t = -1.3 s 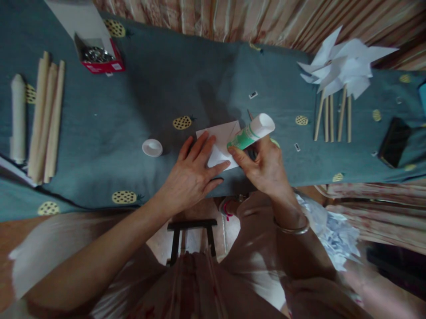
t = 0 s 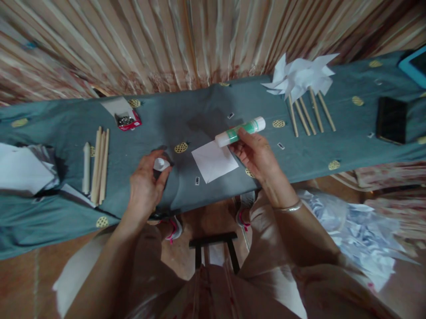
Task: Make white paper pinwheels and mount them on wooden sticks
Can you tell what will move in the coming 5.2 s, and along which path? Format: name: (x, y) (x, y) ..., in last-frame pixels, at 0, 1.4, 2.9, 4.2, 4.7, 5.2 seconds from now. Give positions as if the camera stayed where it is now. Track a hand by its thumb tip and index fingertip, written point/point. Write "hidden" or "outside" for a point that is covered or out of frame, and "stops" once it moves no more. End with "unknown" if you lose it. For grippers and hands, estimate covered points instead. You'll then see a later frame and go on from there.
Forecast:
green and white glue stick: (240, 132) (226, 144) (213, 153) (168, 150) stops
white glue stick cap: (160, 164) (201, 160) (193, 165) (156, 164) stops
left hand: (169, 167)/(165, 155) (212, 165)/(205, 154) (207, 168)/(200, 155) (207, 177)/(210, 170) (206, 172)/(208, 169) (206, 172)/(208, 172)
right hand: (239, 128)/(234, 132) (227, 141)/(227, 143) (208, 156)/(208, 157) (233, 161)/(227, 164) (231, 165)/(224, 161) (221, 177)/(216, 171)

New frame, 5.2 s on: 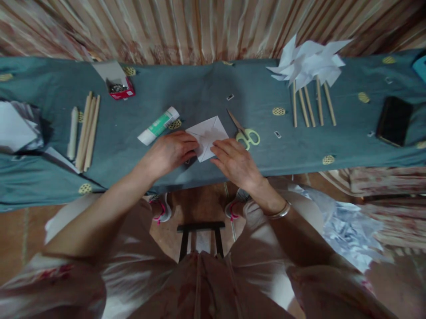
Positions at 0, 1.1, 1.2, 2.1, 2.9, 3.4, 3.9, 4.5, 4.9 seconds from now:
white paper square with diagonal cuts: (208, 138) (207, 140) (207, 140) (208, 138) (211, 147) (213, 148) (217, 146) stops
left hand: (197, 153)/(199, 153) (197, 150)/(197, 151) (197, 150)/(197, 152) (195, 148)/(195, 151) (203, 164)/(204, 164) (205, 160)/(207, 160) (208, 157)/(209, 159) (205, 159)/(210, 157) (205, 156)/(211, 157)
right hand: (212, 159)/(208, 154) (212, 156)/(205, 152) (210, 158)/(205, 150) (211, 157)/(206, 148) (208, 164)/(205, 166) (215, 160)/(212, 162) (216, 161)/(214, 159) (214, 154)/(214, 159) (223, 158)/(219, 165)

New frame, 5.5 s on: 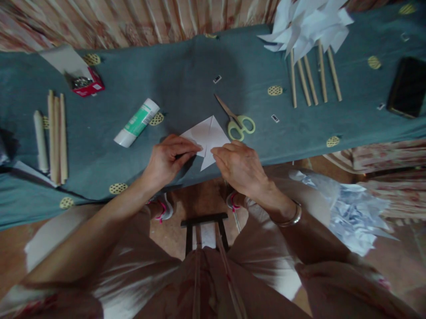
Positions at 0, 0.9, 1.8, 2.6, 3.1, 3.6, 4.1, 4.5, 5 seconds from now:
left hand: (194, 152)/(202, 152) (195, 151)/(203, 151) (195, 150)/(202, 152) (201, 154)/(203, 149) (203, 158)/(205, 150) (202, 158)/(200, 149) (203, 159)/(201, 165) (190, 160)/(189, 162) (194, 166)/(196, 161)
right hand: (217, 154)/(214, 161) (216, 155)/(205, 150) (216, 154)/(205, 150) (216, 151)/(203, 143) (223, 140)/(212, 138) (221, 140)/(210, 134) (227, 142)/(212, 134) (225, 155)/(206, 151) (209, 156)/(203, 160)

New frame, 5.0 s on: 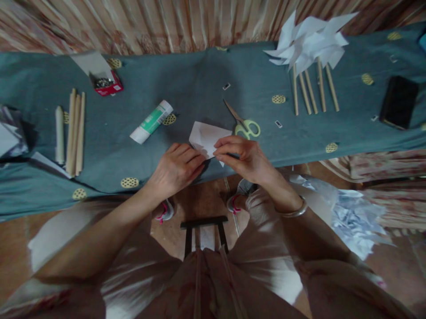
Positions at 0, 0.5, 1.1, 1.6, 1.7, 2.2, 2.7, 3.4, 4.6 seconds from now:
right hand: (218, 156)/(211, 159) (213, 149)/(208, 148) (212, 149)/(212, 140) (212, 149)/(212, 141) (211, 150)/(211, 142) (212, 150)/(211, 142) (217, 150)/(213, 155) (216, 152)/(209, 152) (214, 156)/(208, 156)

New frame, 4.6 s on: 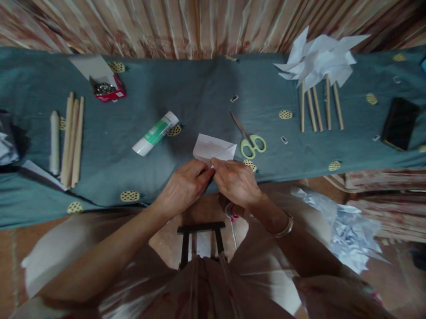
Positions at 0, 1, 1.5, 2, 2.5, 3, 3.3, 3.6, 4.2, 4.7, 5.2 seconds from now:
green and white glue stick: (157, 132) (157, 132) (157, 132) (157, 132) (157, 132) (157, 132) (157, 132) (159, 135) (162, 124) (205, 145) (234, 140)
white glue stick cap: (142, 147) (142, 147) (142, 147) (142, 147) (142, 147) (142, 147) (142, 147) (149, 151) (166, 161) (184, 172) (218, 158)
white paper square with diagonal cuts: (214, 152) (212, 159) (209, 165) (210, 166) (212, 169) (213, 170) (216, 172) (207, 171) stops
left hand: (211, 177)/(213, 175) (192, 162)/(201, 161) (203, 183)/(205, 178) (209, 181)/(209, 177) (211, 188)/(214, 184) (202, 181)/(206, 176) (213, 176)/(215, 165) (169, 148)/(168, 131) (159, 139)/(159, 127) (196, 166)/(197, 177) (180, 155)/(188, 144)
right hand: (219, 170)/(212, 168) (227, 157)/(220, 144) (229, 171)/(220, 161) (233, 175)/(222, 170) (235, 166)/(222, 160) (241, 161)/(231, 159) (240, 161)/(232, 158) (238, 156)/(229, 153) (207, 146)/(201, 139) (195, 153)/(199, 152) (223, 141)/(225, 148)

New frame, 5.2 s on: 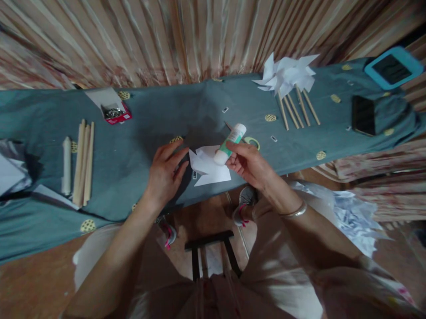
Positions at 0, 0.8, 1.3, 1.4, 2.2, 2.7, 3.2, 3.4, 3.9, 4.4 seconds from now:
green and white glue stick: (231, 143) (226, 143) (223, 144) (221, 143) (219, 143) (219, 142) (214, 144) (213, 145) (213, 148) (216, 148)
left hand: (185, 162)/(191, 152) (210, 181)/(210, 179) stops
right hand: (223, 142)/(225, 150) (210, 157)/(217, 150) (207, 157)/(214, 151) (207, 156)/(214, 151) (204, 158)/(216, 154) (205, 158)/(214, 152) (199, 162)/(209, 153) (199, 163)/(208, 153) (198, 167)/(208, 158) (201, 167)/(211, 159)

